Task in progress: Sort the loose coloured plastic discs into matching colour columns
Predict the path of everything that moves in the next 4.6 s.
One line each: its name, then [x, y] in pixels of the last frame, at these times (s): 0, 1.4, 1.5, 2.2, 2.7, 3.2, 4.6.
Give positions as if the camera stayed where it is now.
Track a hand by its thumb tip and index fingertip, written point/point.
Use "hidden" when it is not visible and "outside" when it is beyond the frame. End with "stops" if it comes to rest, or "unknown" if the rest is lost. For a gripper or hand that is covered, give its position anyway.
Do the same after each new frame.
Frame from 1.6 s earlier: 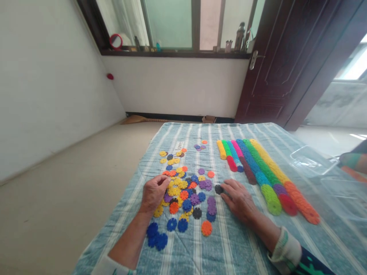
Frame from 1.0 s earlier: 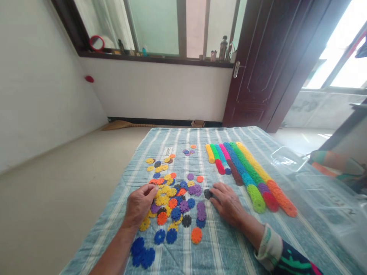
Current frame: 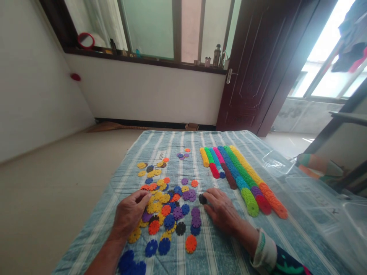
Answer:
blue plastic disc: [185, 209] [185, 209] [187, 210] [189, 210] [189, 210] [211, 180] [224, 175]
blue plastic disc: [169, 222] [169, 222] [169, 222] [169, 222] [171, 223] [170, 220] [175, 205]
left hand: [151, 194]/[151, 197] [151, 196]/[151, 200] [152, 196]/[152, 200] [168, 209]/[167, 213] [169, 228]/[167, 225] [167, 221]/[165, 219] [176, 205]/[170, 212]
right hand: [207, 205]/[202, 198] [188, 214]/[185, 208] [189, 214]/[185, 208] [190, 213]/[189, 209] [191, 211]/[190, 209] [211, 178]/[211, 183] [193, 197]/[193, 196]

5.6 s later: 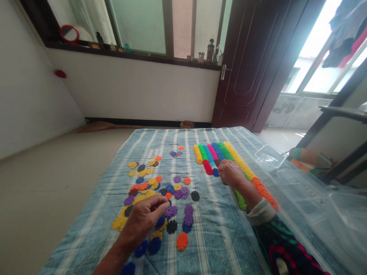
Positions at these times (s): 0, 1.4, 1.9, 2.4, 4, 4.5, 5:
right hand: [219, 171]/[219, 176] [213, 170]/[211, 173] [217, 164]/[213, 166] [218, 163]/[215, 167] [205, 180]/[203, 188] stops

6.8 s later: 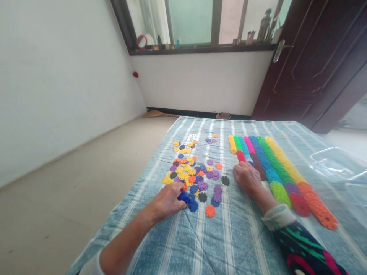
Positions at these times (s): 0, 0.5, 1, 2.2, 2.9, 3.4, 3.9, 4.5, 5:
orange plastic disc: [210, 211] [209, 211] [214, 174] hidden hidden [219, 162] stops
left hand: [183, 203]/[182, 199] [205, 203]/[208, 187] [215, 177]/[217, 171] [178, 155]/[180, 154] [179, 155]/[181, 157] [180, 155]/[181, 157] [180, 155]/[181, 158] [182, 158]/[183, 160] [189, 166]/[189, 164]
right hand: [236, 169]/[237, 174] [236, 168]/[236, 174] [235, 169]/[235, 175] [202, 160]/[201, 161] [213, 156]/[211, 160] [252, 163]/[249, 167] [249, 161]/[248, 164] [234, 163]/[233, 164] [215, 170]/[214, 171]

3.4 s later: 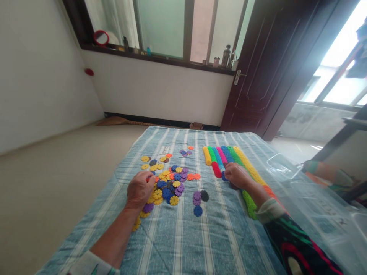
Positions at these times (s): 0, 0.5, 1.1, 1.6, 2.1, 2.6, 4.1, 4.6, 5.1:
blue plastic disc: hidden hidden hidden hidden hidden [184, 189] [226, 178] hidden hidden
left hand: [152, 176]/[154, 178] [152, 176]/[154, 179] [154, 179]/[156, 181] [164, 187]/[163, 186] [165, 183]/[162, 187] [185, 185]/[184, 191] [155, 180]/[153, 187] [163, 189]/[162, 190] [164, 190]/[163, 190]
right hand: [228, 175]/[226, 180] [225, 173]/[224, 176] [212, 177]/[211, 179] [194, 188]/[192, 190] [191, 188]/[189, 192] [187, 188]/[183, 190] [229, 176]/[228, 177] [219, 175]/[218, 176] [211, 177]/[210, 178]

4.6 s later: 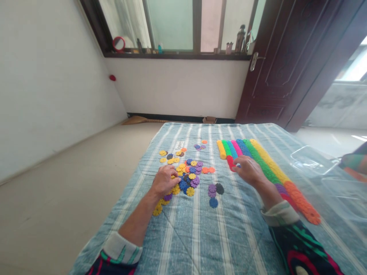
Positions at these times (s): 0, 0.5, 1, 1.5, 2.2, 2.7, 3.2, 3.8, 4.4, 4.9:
blue plastic disc: [183, 185] [183, 185] [196, 181] [239, 169] [241, 168] [240, 168] [240, 169] [241, 169] hidden hidden
blue plastic disc: hidden hidden hidden hidden hidden hidden [185, 186] [190, 182] [228, 169] [241, 169]
left hand: [179, 179]/[178, 180] [181, 180]/[179, 180] [197, 178]/[194, 182] [189, 176]/[188, 177] [180, 180]/[180, 179] [179, 184]/[179, 181] [181, 189]/[184, 185] [189, 182]/[188, 185] [192, 176]/[191, 178] [184, 174]/[183, 176]
right hand: [234, 167]/[233, 168] [225, 170]/[224, 170] [202, 181]/[197, 178] [242, 168]/[239, 172] [245, 168]/[243, 170] [244, 169]/[242, 170] [226, 173]/[224, 171] [206, 182]/[203, 179] [231, 167]/[229, 172] [246, 167]/[244, 171]

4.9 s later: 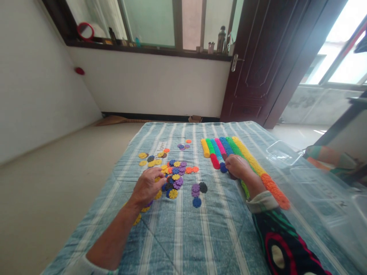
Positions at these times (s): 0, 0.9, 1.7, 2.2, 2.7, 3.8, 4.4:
blue plastic disc: hidden hidden hidden [167, 191] [167, 189] [224, 168] [224, 168]
yellow plastic disc: [173, 194] [173, 194] [173, 194] [173, 194] [177, 197] [180, 205] [180, 205]
left hand: [165, 178]/[165, 180] [164, 179]/[164, 182] [167, 194]/[165, 192] [170, 201]/[170, 197] [172, 196]/[169, 198] [167, 179]/[166, 182] [162, 181]/[161, 184]
right hand: [228, 165]/[226, 169] [224, 170]/[218, 169] [212, 173]/[209, 170] [204, 178]/[201, 176] [198, 184]/[193, 184] [230, 166]/[229, 170] [228, 168]/[223, 167]

